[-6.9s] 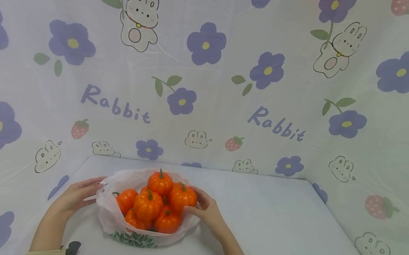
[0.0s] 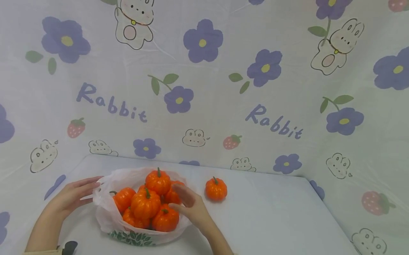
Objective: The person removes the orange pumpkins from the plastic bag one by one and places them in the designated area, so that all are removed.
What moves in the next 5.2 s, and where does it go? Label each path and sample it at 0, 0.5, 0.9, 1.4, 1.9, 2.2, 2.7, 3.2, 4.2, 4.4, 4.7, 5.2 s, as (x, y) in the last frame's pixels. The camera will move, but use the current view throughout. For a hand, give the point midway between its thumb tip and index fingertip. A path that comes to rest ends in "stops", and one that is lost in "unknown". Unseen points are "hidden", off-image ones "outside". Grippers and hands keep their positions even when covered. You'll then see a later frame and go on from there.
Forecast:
small orange pumpkin: (146, 203) (146, 203) (146, 203) (146, 203) (147, 201) (146, 201) (146, 201) (146, 200) (152, 203) (156, 201) (163, 198) (174, 190)
right hand: (179, 186) (171, 189) (169, 190) (165, 191) (163, 192) (162, 192) (162, 192) (162, 191) (168, 192) (172, 190) (178, 188) (188, 183)

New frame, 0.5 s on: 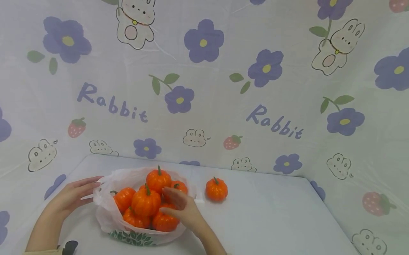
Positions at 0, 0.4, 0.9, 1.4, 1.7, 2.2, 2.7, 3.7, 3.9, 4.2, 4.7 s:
small orange pumpkin: (146, 202) (146, 202) (146, 202) (147, 201) (147, 201) (146, 201) (146, 200) (152, 203) (157, 201) (163, 198) (175, 190)
right hand: (172, 189) (169, 190) (166, 191) (164, 192) (163, 192) (162, 192) (162, 191) (169, 192) (173, 190) (178, 188) (189, 183)

